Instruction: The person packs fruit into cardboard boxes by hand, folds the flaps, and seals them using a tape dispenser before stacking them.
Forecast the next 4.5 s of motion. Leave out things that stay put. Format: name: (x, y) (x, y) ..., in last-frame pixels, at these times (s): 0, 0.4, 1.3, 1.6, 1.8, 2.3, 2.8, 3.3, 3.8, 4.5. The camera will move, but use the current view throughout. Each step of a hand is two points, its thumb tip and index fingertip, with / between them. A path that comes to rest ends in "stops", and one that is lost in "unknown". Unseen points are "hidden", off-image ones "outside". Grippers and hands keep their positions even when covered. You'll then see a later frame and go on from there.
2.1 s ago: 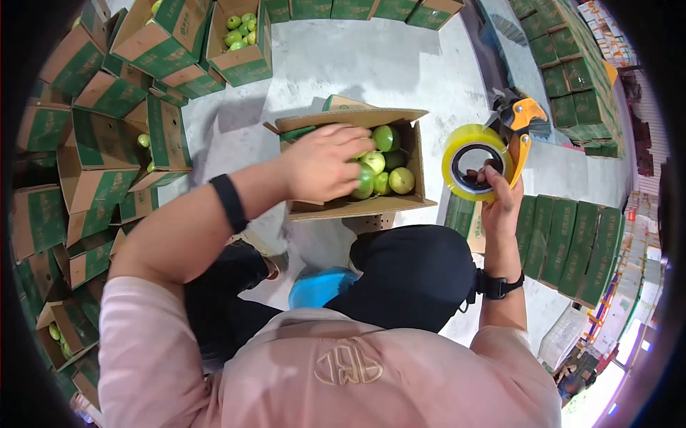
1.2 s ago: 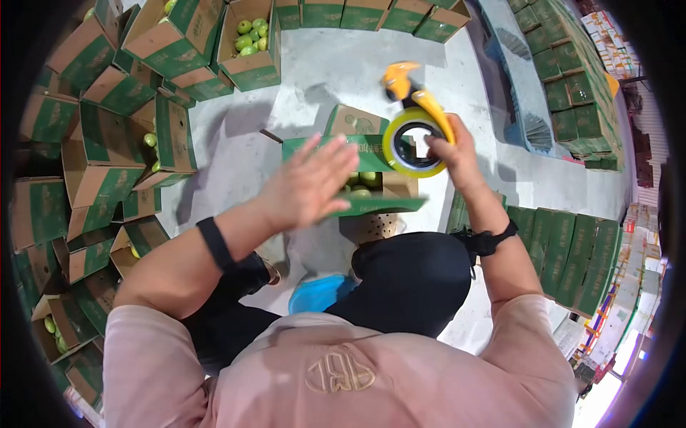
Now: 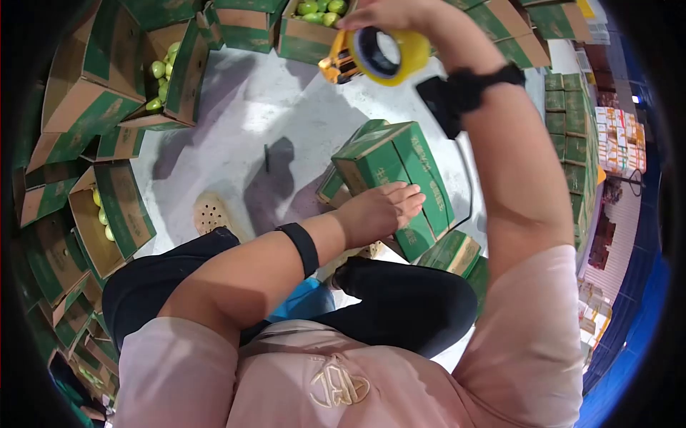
yellow tape dispenser: (375, 53) (441, 168) (493, 174) (399, 139) (462, 197) (465, 263) (494, 255) (447, 320) (480, 225) (479, 238)
green cardboard fruit box: (394, 187) (395, 199) (415, 216) (408, 219) (413, 228) (423, 222) (442, 232) (485, 282) stops
green cardboard fruit box: (315, 26) (315, 26) (315, 26) (315, 26) (315, 26) (315, 26) (315, 26) (315, 26) (327, 10) (314, 78)
left hand: (395, 222)/(418, 207) (389, 230)/(412, 212) (365, 258)/(407, 235) (386, 259)/(413, 242) (375, 259)/(411, 238) (387, 259)/(406, 227) (411, 249)/(414, 210) (471, 284)/(483, 266) (385, 20)/(362, 2) (344, 102)/(345, 93)
right hand: (346, 24)/(354, 25) (439, 152)/(437, 133) (491, 162)/(501, 153) (383, 108)/(399, 103) (459, 172)/(460, 163) (486, 262)/(483, 253) (491, 273)/(496, 252) (439, 333)/(445, 322) (488, 237)/(480, 227) (482, 253)/(479, 242)

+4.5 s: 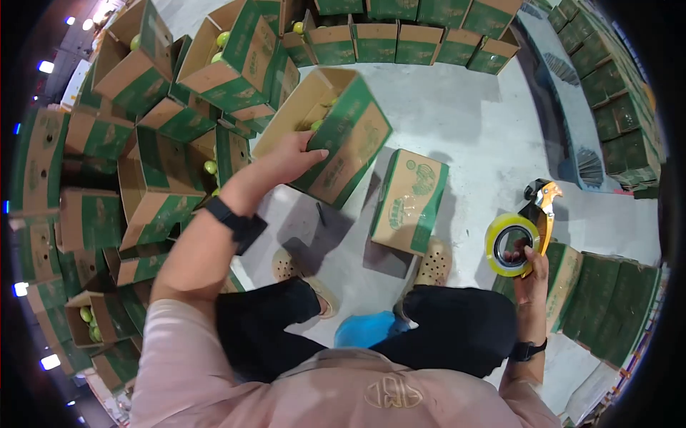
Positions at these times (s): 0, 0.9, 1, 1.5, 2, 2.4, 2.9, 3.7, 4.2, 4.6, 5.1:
yellow tape dispenser: (522, 232) (568, 163) (486, 161) (460, 220) (470, 223) (323, 116) (401, 204) (498, 141) (480, 217) (487, 256) (502, 181)
green cardboard fruit box: (327, 137) (417, 227) (415, 233) (410, 232) (412, 208) (403, 210) (406, 220) (429, 229) (433, 240) (436, 240) (458, 233)
left hand: (326, 156)/(329, 147) (437, 257)/(456, 226) (438, 274)/(447, 240) (390, 232)/(364, 199) (413, 258)/(430, 223) (411, 246)/(423, 219) (390, 246)/(398, 230) (395, 279)/(417, 251) (409, 284)/(431, 256) (406, 281)/(420, 253) (416, 263)/(394, 227)
right hand: (528, 249)/(525, 236) (562, 191)/(567, 174) (501, 195)/(512, 168) (481, 239)/(491, 215) (475, 254)/(507, 203) (289, 113)/(307, 90) (406, 204)/(411, 168) (483, 122)/(497, 107) (480, 200)/(477, 183) (500, 261)/(511, 248) (504, 204)/(494, 191)

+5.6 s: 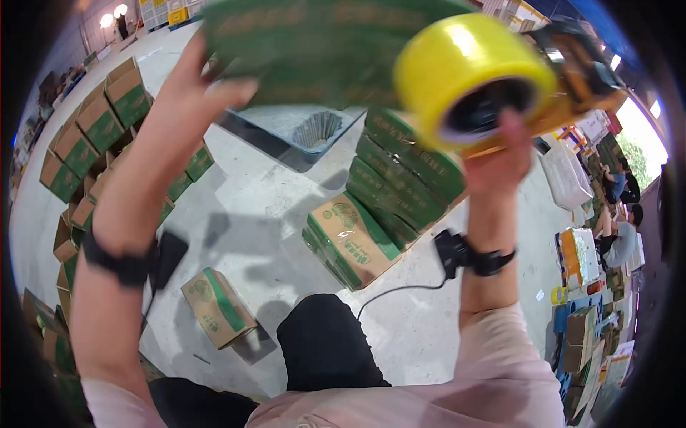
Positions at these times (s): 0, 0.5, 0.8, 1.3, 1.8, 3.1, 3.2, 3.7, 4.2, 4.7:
yellow tape dispenser: (498, 83) (519, 135) (524, 137) (484, 195) (223, 264) (189, 297) (192, 286) (164, 298) (194, 289) (126, 275)
green cardboard fruit box: (332, 51) (474, 88) (464, 85) (418, 106) stops
green cardboard fruit box: (87, 304) (87, 304) (87, 304) (87, 304) (82, 302) (204, 319) (209, 320) (200, 325) (203, 308) (197, 309)
left hand: (255, 82)/(237, 23) (436, 79)/(434, 55) (423, 89)/(411, 65) (159, 262)/(151, 246) (73, 292)/(67, 298) (185, 348)/(173, 328) (202, 333)/(191, 310) (185, 344)/(164, 323) (171, 323)/(156, 317) (198, 330)/(187, 313)
right hand: (500, 117)/(492, 71) (520, 144)/(523, 131) (527, 148)/(522, 133) (494, 207)/(475, 186) (225, 268)/(228, 265) (204, 298)/(190, 282) (202, 292)/(193, 275) (178, 297)/(164, 284) (203, 295)/(194, 273) (117, 274)/(116, 257)

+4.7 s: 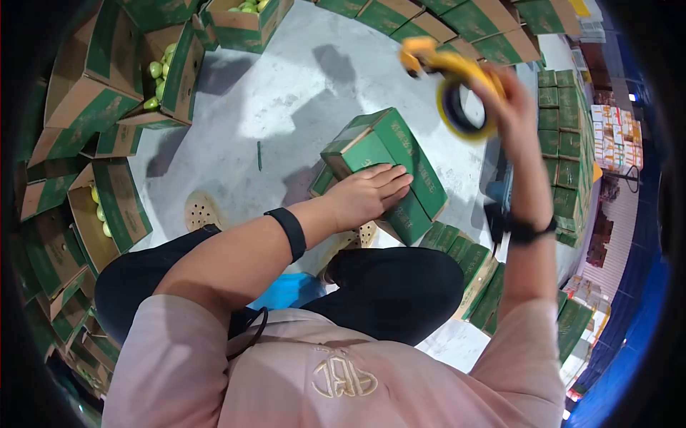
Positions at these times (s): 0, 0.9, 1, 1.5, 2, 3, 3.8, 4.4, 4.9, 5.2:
yellow tape dispenser: (459, 91) (445, 233) (462, 277) (478, 152) (452, 181) (473, 236) (501, 307) (452, 188) (479, 238) (494, 275)
green cardboard fruit box: (386, 174) (397, 186) (405, 192) (409, 202) (399, 215) (439, 224) (506, 305) stops
green cardboard fruit box: hidden hidden hidden hidden hidden hidden hidden hidden (407, 22) (413, 196)
left hand: (382, 205)/(407, 188) (368, 205)/(385, 192) (369, 204)/(385, 191) (351, 241)/(386, 214) (361, 247)/(396, 223) (396, 216)/(394, 181) (374, 102)/(376, 76) unknown
right hand: (472, 84)/(480, 72) (458, 256)/(465, 222) (463, 295)/(472, 266) (474, 135)/(486, 126) (447, 171)/(449, 154) (474, 252)/(476, 235) (497, 327)/(507, 311) (468, 201)/(458, 188) (482, 252)/(476, 243) (494, 289)/(495, 277)

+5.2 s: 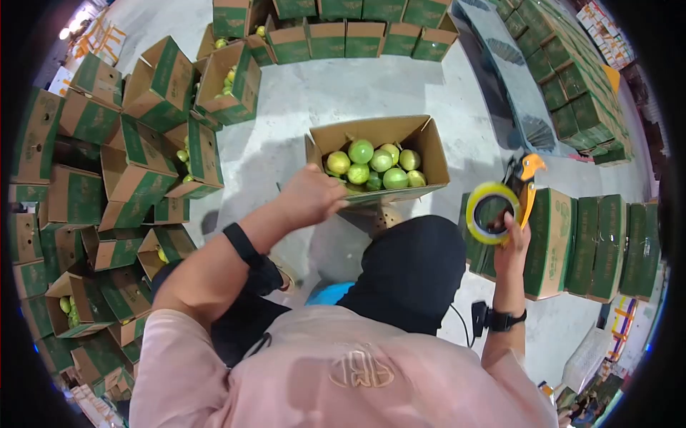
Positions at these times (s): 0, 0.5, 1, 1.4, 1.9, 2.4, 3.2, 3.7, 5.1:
yellow tape dispenser: (503, 203) (447, 155) (398, 120) (451, 163) (472, 138) (430, 108) (371, 90) (307, 112) (356, 129)
green cardboard fruit box: (375, 163) (383, 171) (369, 158) (368, 156) (373, 163) (358, 157) (332, 158) (333, 163) (353, 168)
left hand: (341, 208)/(333, 204) (390, 198)/(406, 171) (361, 205)/(375, 172) (374, 194)/(385, 182) (385, 197)/(399, 185) (357, 168)/(355, 136) (354, 182)/(365, 160) (357, 185)/(363, 162) (355, 220)/(367, 188)
right hand: (508, 217)/(508, 207) (451, 168)/(456, 159) (425, 137)/(426, 113) (454, 174)/(467, 158) (471, 148)/(481, 130) (437, 123)/(443, 109) (377, 83)/(387, 66) (286, 111)/(294, 100) (332, 114)/(343, 106)

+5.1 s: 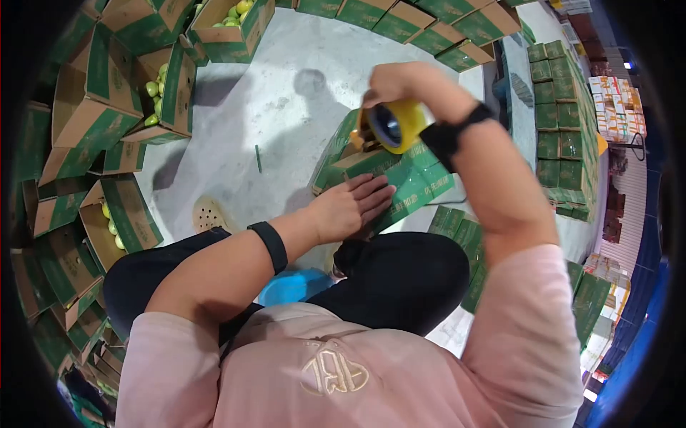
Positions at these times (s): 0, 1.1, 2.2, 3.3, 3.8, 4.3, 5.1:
yellow tape dispenser: (386, 125) (460, 160) (564, 346) (549, 268) (494, 178) (467, 190) (463, 179)
green cardboard fruit box: (394, 184) (417, 192) (585, 322) (584, 316) stops
green cardboard fruit box: outside outside outside outside outside (191, 15) (357, 171)
left hand: (361, 228)/(387, 199) (368, 215)/(357, 180) (571, 297)/(590, 277) unknown
right hand: (368, 100)/(378, 93) (460, 182)/(458, 168) (556, 355)/(562, 354) (549, 301)/(551, 254) (507, 193)/(490, 182) (475, 202)/(467, 194) (471, 202)/(483, 183)

